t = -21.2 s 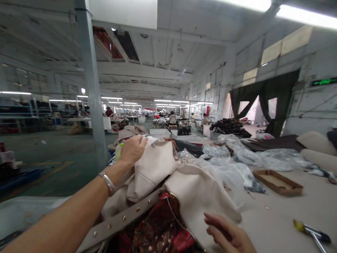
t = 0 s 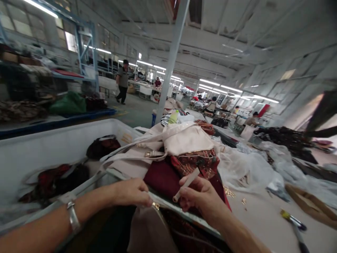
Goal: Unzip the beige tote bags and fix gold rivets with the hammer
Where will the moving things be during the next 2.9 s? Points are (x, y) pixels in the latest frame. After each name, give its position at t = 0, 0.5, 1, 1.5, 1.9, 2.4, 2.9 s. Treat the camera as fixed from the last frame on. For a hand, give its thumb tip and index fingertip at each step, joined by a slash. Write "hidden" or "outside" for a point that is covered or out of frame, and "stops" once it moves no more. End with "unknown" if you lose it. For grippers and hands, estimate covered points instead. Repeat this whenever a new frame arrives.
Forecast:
beige tote bag with red patterned lining: (155, 232) (145, 235) (148, 221) (174, 216) (184, 215) (184, 207) (188, 203)
hammer with yellow tip and black handle: (297, 232) (297, 232) (297, 232) (297, 232) (297, 232) (297, 232) (309, 242)
beige zipper pull strip: (187, 183) (167, 192) (183, 202) (211, 226) (207, 195) (211, 186) (211, 186)
left hand: (150, 203)/(141, 206) (152, 203)/(138, 209) (149, 204)/(138, 207) (163, 198)/(169, 190) (185, 212)/(196, 198) (183, 207)/(193, 192) (183, 205)/(193, 192)
right hand: (180, 188)/(179, 185) (153, 201)/(162, 201) (168, 205)/(174, 209) (197, 223)/(201, 229) (201, 194)/(203, 200) (240, 201)/(237, 202) outside/(304, 245)

